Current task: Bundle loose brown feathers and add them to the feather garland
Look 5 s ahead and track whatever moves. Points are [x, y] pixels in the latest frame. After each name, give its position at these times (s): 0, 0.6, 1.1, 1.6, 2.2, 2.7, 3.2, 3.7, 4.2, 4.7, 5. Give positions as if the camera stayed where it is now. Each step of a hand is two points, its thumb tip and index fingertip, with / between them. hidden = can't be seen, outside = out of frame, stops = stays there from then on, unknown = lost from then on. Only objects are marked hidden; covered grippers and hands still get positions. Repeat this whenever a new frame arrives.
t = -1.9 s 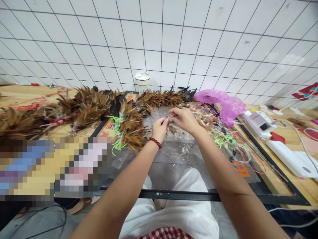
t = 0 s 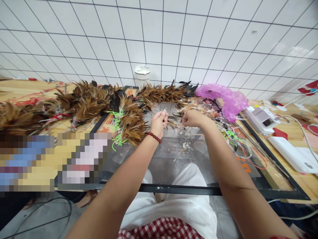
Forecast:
left hand: [167, 110]/[167, 115] [171, 112]/[171, 116] [169, 110]/[170, 117] [170, 111]/[170, 117] [172, 112]/[172, 117] [170, 113]/[171, 116] [161, 110]/[163, 113] stops
right hand: [184, 125]/[184, 126] [177, 118]/[178, 119] [177, 112]/[176, 109] [175, 110]/[178, 111] [174, 113]/[171, 116] [175, 111]/[172, 112] [177, 118]/[176, 121] [178, 114]/[178, 113] [182, 113]/[178, 108] [175, 119]/[172, 119] [179, 106]/[179, 107]

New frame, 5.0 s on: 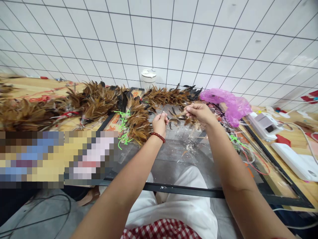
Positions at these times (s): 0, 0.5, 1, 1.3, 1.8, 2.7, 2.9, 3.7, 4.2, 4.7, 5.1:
small bunch of brown feathers: [171, 119] [174, 125] [174, 124] [175, 126] [176, 125] [167, 120] [166, 120] [170, 120] [178, 121] stops
left hand: [165, 112]/[167, 115] [178, 117]/[179, 120] [176, 117]/[177, 120] [178, 119]/[180, 121] [181, 118]/[181, 122] [164, 109]/[165, 115] [163, 109]/[164, 115] [166, 111]/[168, 115] [178, 119]/[179, 122] [175, 118]/[177, 119] [180, 118]/[180, 122]
right hand: [184, 109]/[184, 110] [179, 118]/[178, 118] [179, 117]/[180, 118] [178, 117]/[179, 117] [179, 116]/[179, 118] [182, 116]/[184, 118] [181, 117]/[183, 117] [182, 129]/[183, 130] [185, 117]/[183, 116] [187, 115]/[187, 117] [181, 117]/[179, 119]

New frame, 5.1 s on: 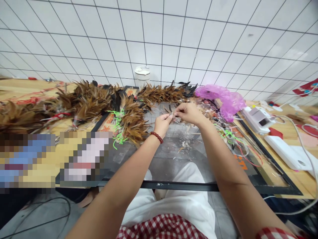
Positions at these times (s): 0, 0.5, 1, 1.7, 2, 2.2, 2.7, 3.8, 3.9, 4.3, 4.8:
small bunch of brown feathers: [173, 118] [172, 120] [166, 117] [166, 118] [167, 120] [168, 120] [173, 122] [178, 125] [178, 125] [180, 127] [175, 126]
left hand: [175, 115]/[175, 120] [173, 114]/[173, 118] [163, 111]/[163, 115] [163, 112]/[164, 115] [164, 112]/[165, 115] [164, 112]/[165, 115] [172, 115]/[175, 117] [181, 122]/[179, 128] [182, 122]/[180, 129] [188, 124]/[184, 130] [176, 115]/[177, 120]
right hand: [176, 114]/[174, 116] [188, 117]/[191, 117] [181, 114]/[182, 115] [183, 124]/[182, 124] [188, 128]/[188, 129] [191, 119]/[192, 120] [189, 120]/[185, 116] [185, 119]/[182, 118] [185, 119]/[182, 116] [185, 122]/[184, 123] [192, 123]/[187, 123]

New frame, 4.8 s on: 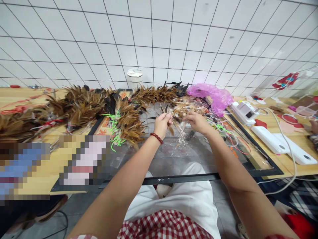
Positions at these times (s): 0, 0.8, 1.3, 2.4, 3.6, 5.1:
left hand: [171, 114]/[172, 118] [176, 115]/[176, 118] [167, 110]/[168, 114] [166, 109]/[166, 114] [171, 115]/[172, 118] [166, 108]/[165, 113]
right hand: [187, 120]/[181, 120] [177, 119]/[182, 119] [185, 112]/[190, 113] [185, 119]/[185, 116] [202, 124]/[197, 124] [189, 113]/[192, 110]

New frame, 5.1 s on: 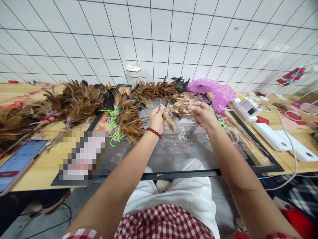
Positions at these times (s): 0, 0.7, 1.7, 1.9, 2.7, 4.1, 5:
small bunch of brown feathers: [167, 118] [162, 116] [164, 118] [165, 118] [166, 118] [171, 117] [176, 121]
left hand: [165, 104]/[165, 109] [160, 104]/[160, 109] [162, 106]/[162, 111] [163, 107]/[163, 112] [165, 109]/[165, 113] [172, 110]/[173, 112] [180, 115]/[179, 122]
right hand: [188, 109]/[192, 106] [193, 117]/[194, 118] [198, 119]/[189, 118] [201, 114]/[194, 110] [190, 115]/[189, 113] [187, 113]/[186, 113] [184, 113]/[181, 103]

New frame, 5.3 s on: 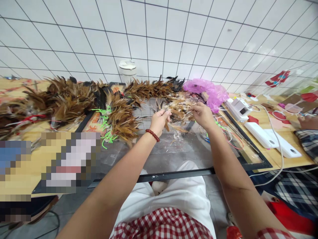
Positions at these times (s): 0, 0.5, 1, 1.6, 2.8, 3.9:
left hand: [172, 110]/[171, 115] [168, 110]/[169, 114] [165, 109]/[167, 112] [172, 114]/[173, 118] [156, 106]/[157, 109] [168, 110]/[169, 113]
right hand: [192, 111]/[187, 111] [186, 119]/[187, 119] [194, 107]/[193, 107] [182, 111]/[183, 114] [172, 120]/[174, 122] [176, 112]/[174, 111]

